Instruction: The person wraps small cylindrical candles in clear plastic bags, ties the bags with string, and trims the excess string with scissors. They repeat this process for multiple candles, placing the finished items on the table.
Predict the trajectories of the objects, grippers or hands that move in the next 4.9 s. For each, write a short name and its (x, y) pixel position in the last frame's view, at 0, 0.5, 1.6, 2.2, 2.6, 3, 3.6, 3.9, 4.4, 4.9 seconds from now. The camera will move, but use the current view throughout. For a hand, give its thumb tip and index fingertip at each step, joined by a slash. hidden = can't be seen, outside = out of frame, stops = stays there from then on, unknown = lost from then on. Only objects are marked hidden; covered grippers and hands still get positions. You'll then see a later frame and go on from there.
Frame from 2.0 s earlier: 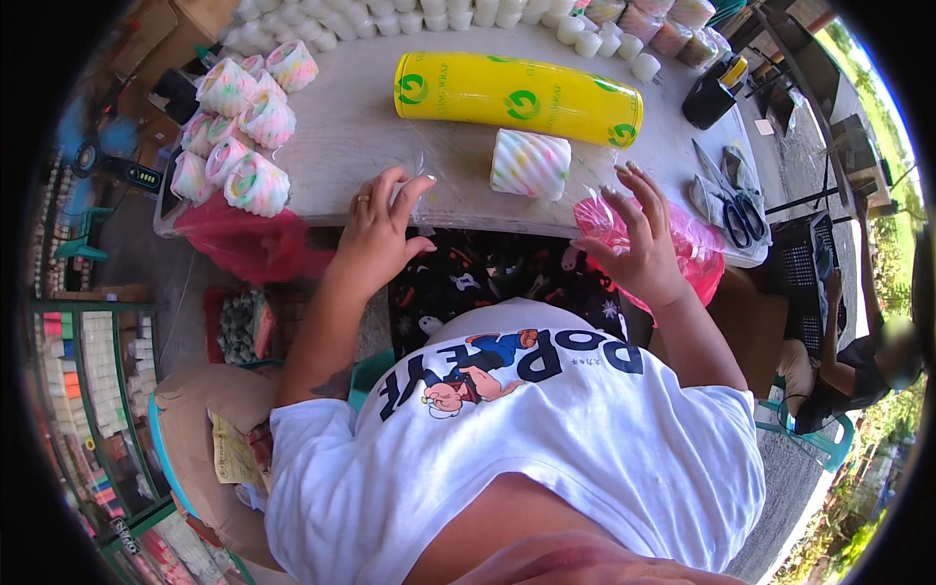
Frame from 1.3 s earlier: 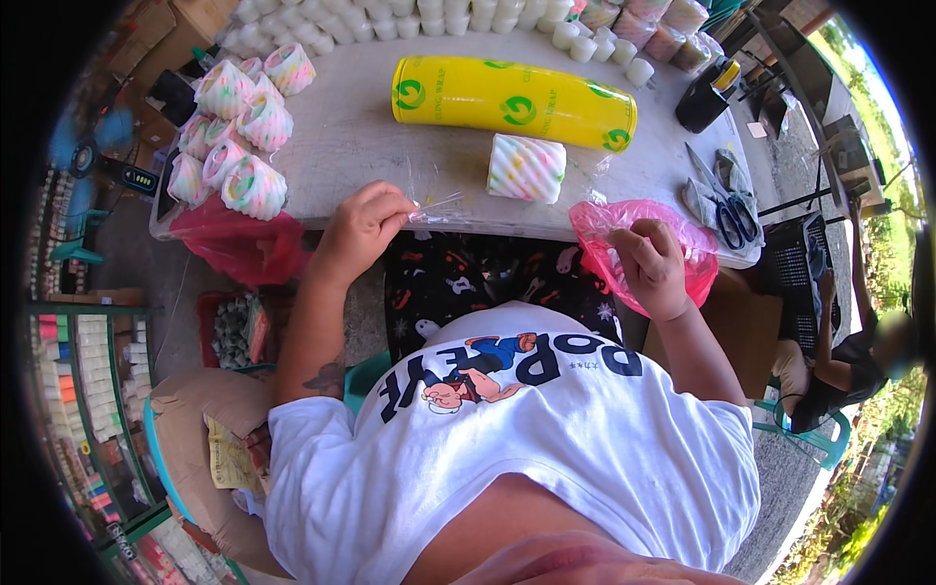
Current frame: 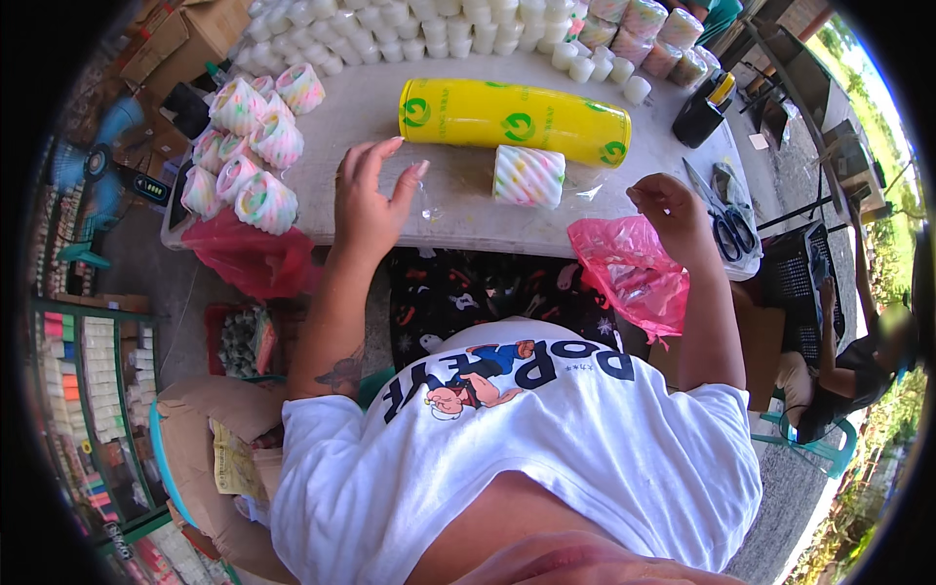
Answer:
pastel striped cylindrical candle: (528, 175) (534, 169) (523, 158) (516, 181) (527, 180) (540, 185) (547, 176) (549, 180) (545, 184) (542, 195)
yellow cling wrap roll: (515, 118) (515, 118) (531, 95) (532, 116) (532, 113) (520, 112) (532, 91) stops
dark-handled scissors: (722, 214) (722, 214) (722, 214) (722, 214) (722, 214) (722, 214) (719, 213) (733, 207) (637, 174) (508, 129)
clear plastic wrap sheet: (475, 190) (539, 186) (497, 172) (491, 191) (552, 209) (575, 194) (576, 185) (575, 191) (574, 192) (577, 198)
left hand: (437, 177)/(414, 150) (539, 194)/(544, 140) (551, 114)/(543, 108) (547, 78)/(547, 62) (525, 223)/(534, 159) (521, 218)/(538, 159) (529, 221)/(534, 154) (530, 223)/(536, 157) (535, 226)/(539, 162) (546, 229)/(549, 163)
right hand: (632, 197)/(634, 193) (540, 220)/(557, 146) (535, 196)/(528, 139) (522, 224)/(509, 164) (526, 194)/(520, 156) (568, 106)/(554, 83) (730, 245)/(739, 232) (739, 232)/(746, 221) (645, 198)/(651, 188) (526, 158)/(543, 141)

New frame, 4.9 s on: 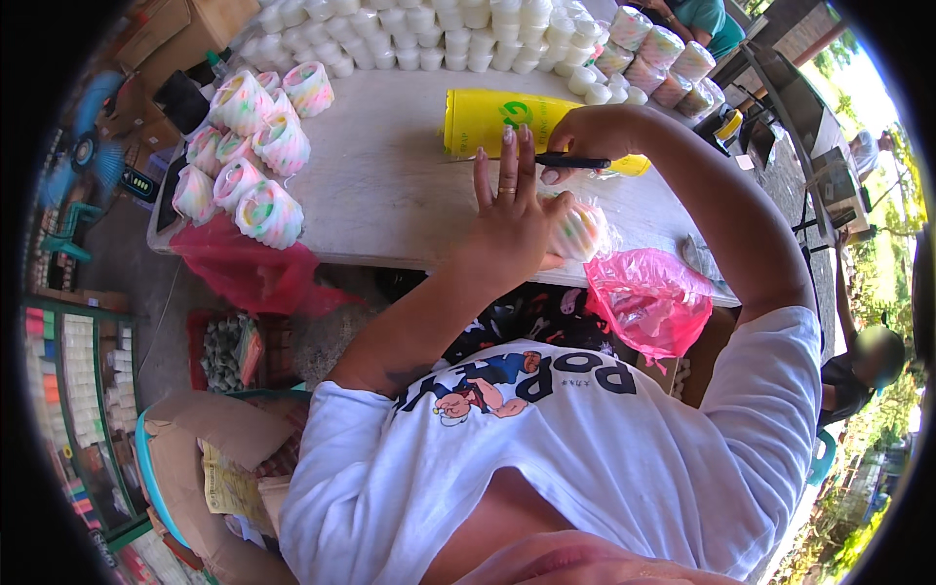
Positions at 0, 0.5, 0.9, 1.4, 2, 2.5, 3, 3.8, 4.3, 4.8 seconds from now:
pastel striped cylindrical candle: (572, 231) (552, 253) (545, 252) (548, 252) (541, 218) (551, 233) (545, 257) (550, 240) (580, 247) (574, 234)
dark-handled scissors: (538, 159) (703, 244) (732, 261) stops
clear plastic wrap sheet: (592, 230) (563, 229) (556, 236) (566, 246) (561, 222) (555, 237) (552, 252) (557, 237) (585, 243) (578, 232)
left hand: (559, 258)/(569, 194) (538, 276)/(552, 235) (538, 281)/(547, 238) (530, 275)/(552, 213) (530, 250)/(559, 193) (544, 242)/(570, 250) (537, 296)/(567, 221) (549, 291)/(565, 193) (573, 301)/(590, 235) (572, 285)/(584, 227)
right hand: (548, 188)/(561, 169) (709, 264)/(713, 247) (572, 212)/(562, 200) (585, 281)/(595, 213) (614, 243)/(612, 231) (591, 243)/(563, 290) (598, 259)/(590, 244) (593, 267)/(585, 242) (600, 231)/(597, 170) (730, 138)/(729, 149)

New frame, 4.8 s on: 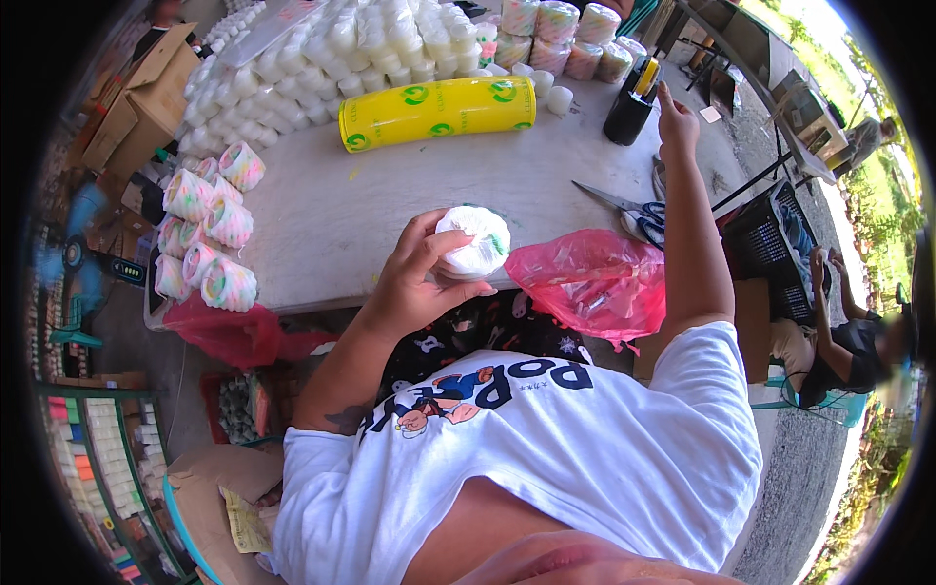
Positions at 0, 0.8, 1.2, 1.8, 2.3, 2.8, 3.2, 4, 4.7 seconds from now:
pastel striped cylindrical candle: (469, 243) (472, 234) (470, 237) (479, 245) (465, 230) (486, 253) (479, 251) (470, 262) (483, 254)
clear plastic wrap sheet: (472, 240) (475, 231) (470, 233) (477, 235) (430, 190) (435, 233) (449, 239) (431, 259) (459, 238)
left hand: (487, 292)/(471, 235) (492, 275)/(462, 224) (491, 280)/(462, 228) (488, 278)/(454, 249) (464, 265)/(474, 260) (452, 301)/(431, 204) (414, 246)/(438, 210) (375, 235)/(404, 233) (420, 251)/(445, 208)
right hand: (654, 90)/(659, 101) (596, 145)/(587, 150) (487, 245)/(484, 234) (480, 245)/(470, 155) (493, 234)/(483, 194) (521, 265)/(479, 213) (516, 282)/(487, 212) (494, 307)/(487, 231) (505, 292)/(492, 214)

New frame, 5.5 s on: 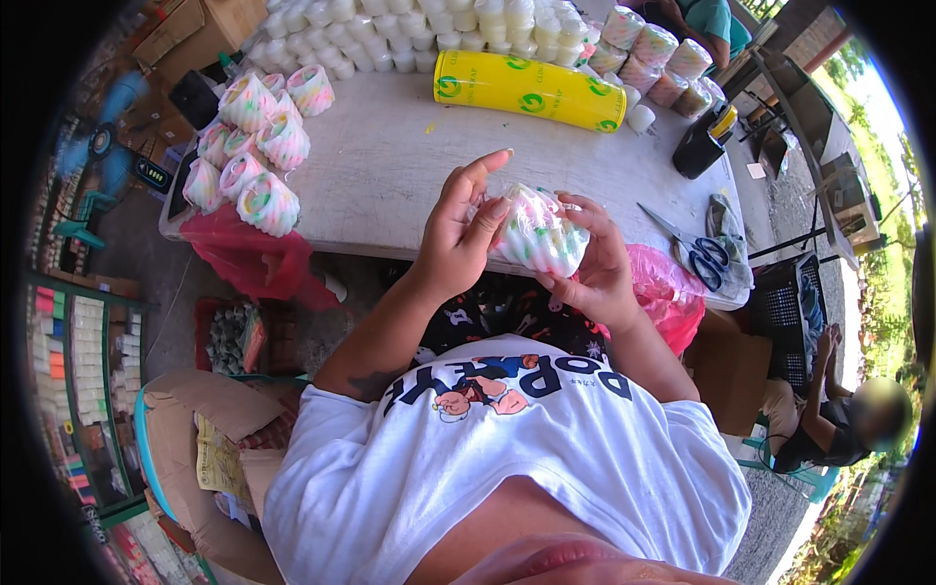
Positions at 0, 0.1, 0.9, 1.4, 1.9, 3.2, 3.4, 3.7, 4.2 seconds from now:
pastel striped cylindrical candle: (543, 233) (542, 232) (542, 229) (543, 236) (571, 211) (548, 228) (540, 229) (542, 230) (569, 196)
clear plastic wrap sheet: (519, 216) (523, 216) (494, 210) (514, 219) (544, 191) (554, 208) (548, 216) (546, 206) (539, 176)
left hand: (501, 199)/(509, 178) (504, 203)/(509, 184) (448, 172)/(453, 162) (475, 234)/(477, 210) (489, 190)/(511, 176) (564, 220)/(577, 185) (554, 211)/(559, 201) (541, 216)/(544, 199) (516, 158)/(511, 148)
right hand: (545, 282)/(565, 212) (544, 284)/(562, 215) (550, 275)/(569, 208) (557, 278)/(559, 216) (589, 249)/(591, 188) (575, 203)/(578, 197) (577, 211)/(579, 194) (611, 191)/(529, 203) (541, 244)/(609, 192)

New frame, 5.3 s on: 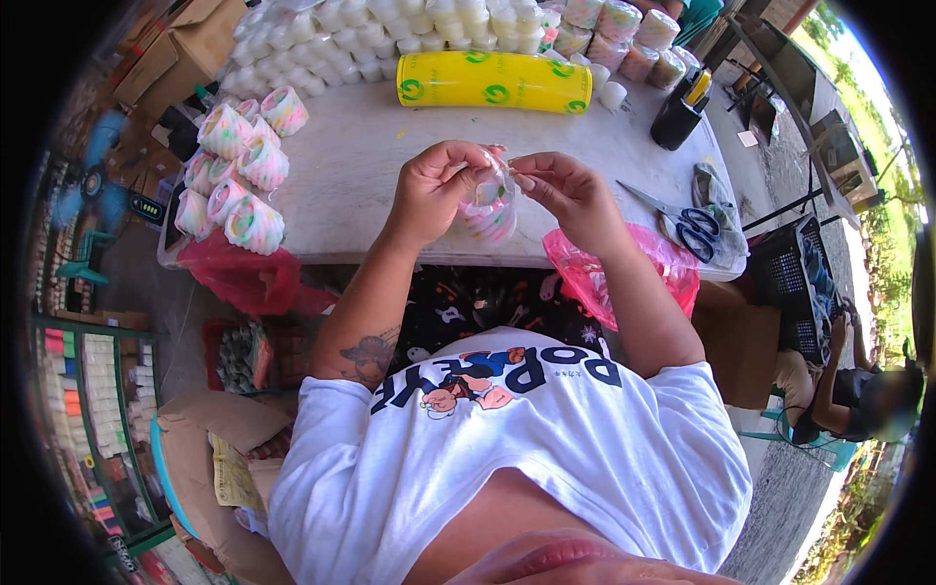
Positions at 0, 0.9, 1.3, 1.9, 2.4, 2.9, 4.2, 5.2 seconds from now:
left hand: (486, 172)/(485, 164) (488, 166)/(476, 160) (492, 173)/(483, 170) (498, 191)/(502, 186) (499, 196)/(498, 189) (499, 196)/(499, 192) (506, 176)/(504, 172) (485, 178)/(485, 171)
right hand: (525, 181)/(515, 166) (512, 196)/(516, 189) (520, 190)/(517, 178) (521, 208)/(520, 193) (532, 197)/(518, 190) (529, 207)/(516, 193) (532, 154)/(542, 170) (518, 199)/(510, 186)

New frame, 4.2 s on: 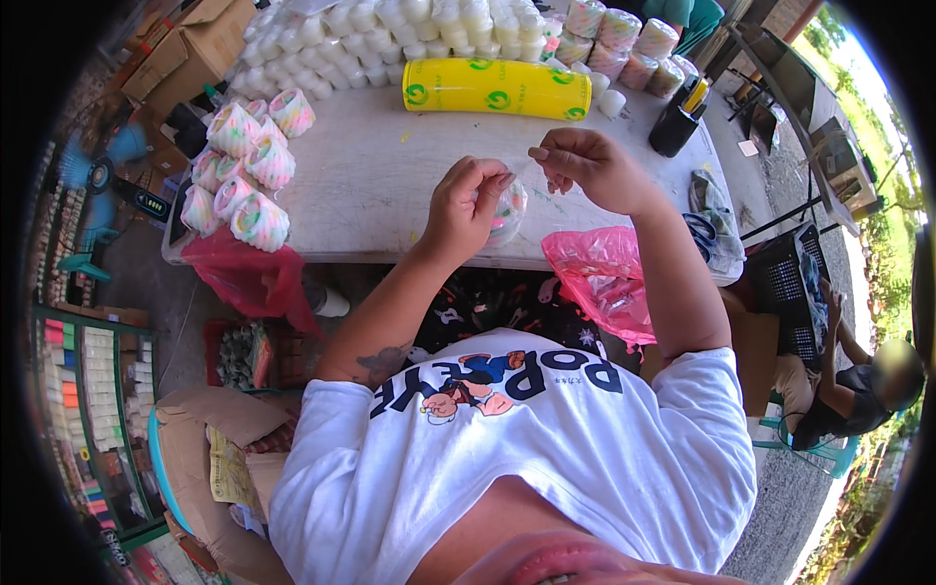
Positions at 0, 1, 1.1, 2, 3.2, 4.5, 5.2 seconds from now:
pastel striped cylindrical candle: (503, 214) (486, 208) (483, 210) (487, 204) (497, 208) (518, 203) (544, 198)
clear plastic wrap sheet: (510, 189) (491, 188) (488, 189) (489, 173) (498, 185) (469, 180) (529, 197)
left hand: (506, 179)/(504, 174) (486, 180)/(485, 173) (483, 180)/(485, 174) (501, 196)/(486, 142) (498, 196)/(510, 185) (443, 160)/(449, 152) (487, 223)/(492, 161)
right hand: (531, 156)/(541, 172) (518, 200)/(509, 187) (521, 214)/(511, 189) (509, 176)/(501, 166) (486, 155)/(499, 164) (502, 249)/(561, 196) (538, 248)/(584, 185)

